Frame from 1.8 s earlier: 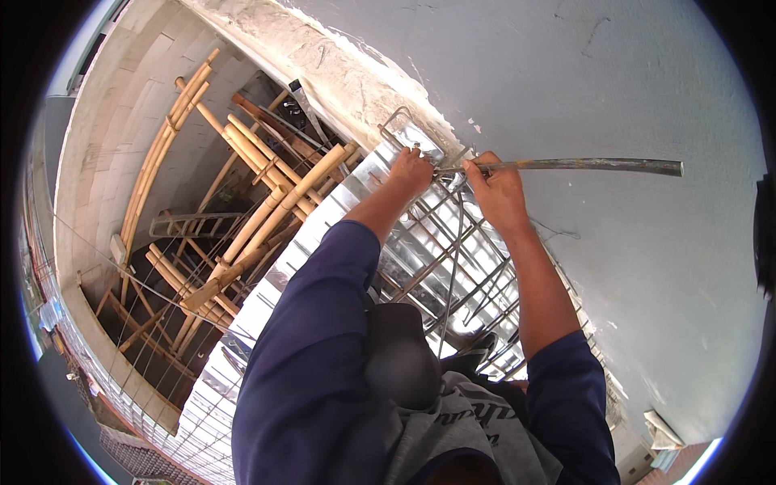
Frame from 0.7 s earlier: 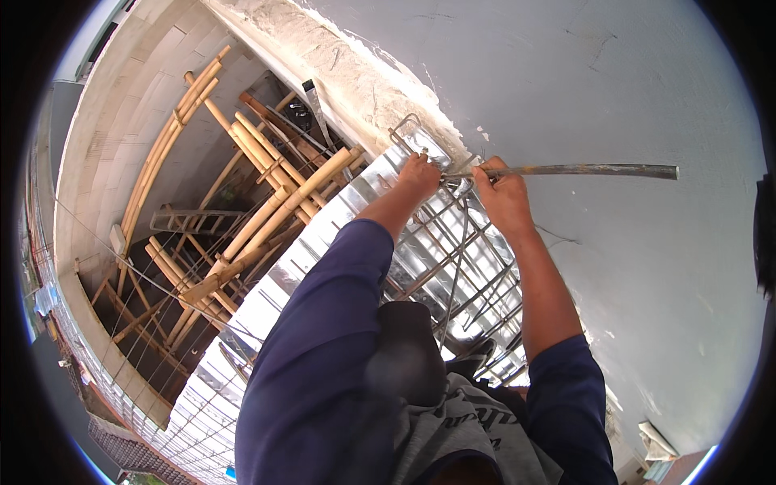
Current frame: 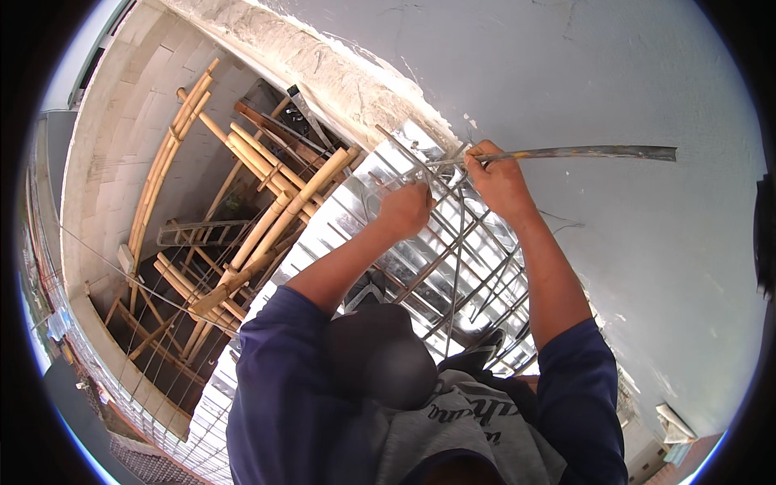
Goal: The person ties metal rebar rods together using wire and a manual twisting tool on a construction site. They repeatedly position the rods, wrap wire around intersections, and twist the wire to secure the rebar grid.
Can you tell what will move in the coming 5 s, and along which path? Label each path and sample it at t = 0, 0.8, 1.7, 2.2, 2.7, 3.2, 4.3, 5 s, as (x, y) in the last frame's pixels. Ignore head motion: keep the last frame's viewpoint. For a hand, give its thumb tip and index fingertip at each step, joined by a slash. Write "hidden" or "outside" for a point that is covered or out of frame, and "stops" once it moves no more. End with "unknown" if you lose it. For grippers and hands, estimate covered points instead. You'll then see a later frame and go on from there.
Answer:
long steel rebar rod: (558, 152) (535, 118) (521, 117) (531, 130) (505, 104) (554, 142) (543, 133) (550, 136)
rectangular rebar stirrup: (390, 194) (420, 164) (418, 169) (410, 181) (399, 258) (407, 246) (399, 145) (393, 145)
left hand: (431, 202)/(423, 203) (434, 169)/(432, 153) (429, 171)/(423, 160) (416, 182)/(414, 173) (427, 267)/(422, 256) (425, 255)/(428, 251) (414, 159)/(423, 153) (407, 151)/(414, 150)
right hand: (469, 160)/(474, 160) (453, 150)/(454, 151) (455, 157)/(457, 158) (457, 158)/(462, 160) (452, 147)/(459, 151) (467, 164)/(469, 166) (467, 155)/(468, 154) (465, 157)/(467, 158)

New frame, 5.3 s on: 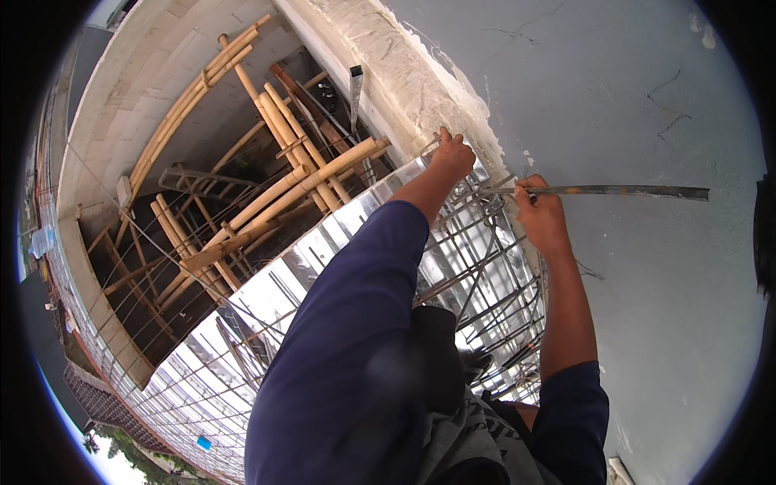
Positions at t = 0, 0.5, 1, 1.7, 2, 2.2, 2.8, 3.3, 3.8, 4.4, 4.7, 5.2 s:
long steel rebar rod: (597, 189) (599, 197) (597, 193) (594, 182) (595, 188) (596, 200) (595, 204) (590, 184) (599, 180) (600, 194) (601, 199) (636, 276)
rectangular rebar stirrup: (445, 155) (445, 154) (444, 155) (439, 157) (433, 166) (425, 224) (423, 243) (421, 243) (420, 242) (418, 235) (412, 233) (411, 239)
left hand: (461, 162)/(460, 165) (464, 171)/(468, 171) (463, 177)/(470, 175) (461, 177)/(468, 178) (457, 187)/(462, 189) (456, 244)/(457, 244) (454, 274)/(454, 268) (450, 275)/(449, 264) (448, 269)/(446, 263) (443, 253)/(446, 241) (433, 253)/(433, 241) (421, 254)/(425, 254)
right hand: (520, 190)/(520, 190) (524, 193)/(523, 192) (520, 191)/(520, 191) (518, 187)/(518, 188) (519, 187)/(519, 189) (519, 192)/(517, 190) (515, 192)/(513, 191) (515, 187)/(516, 188) (523, 184)/(521, 189) (526, 189)/(523, 195) (529, 190)/(527, 195) (597, 238)/(589, 238)

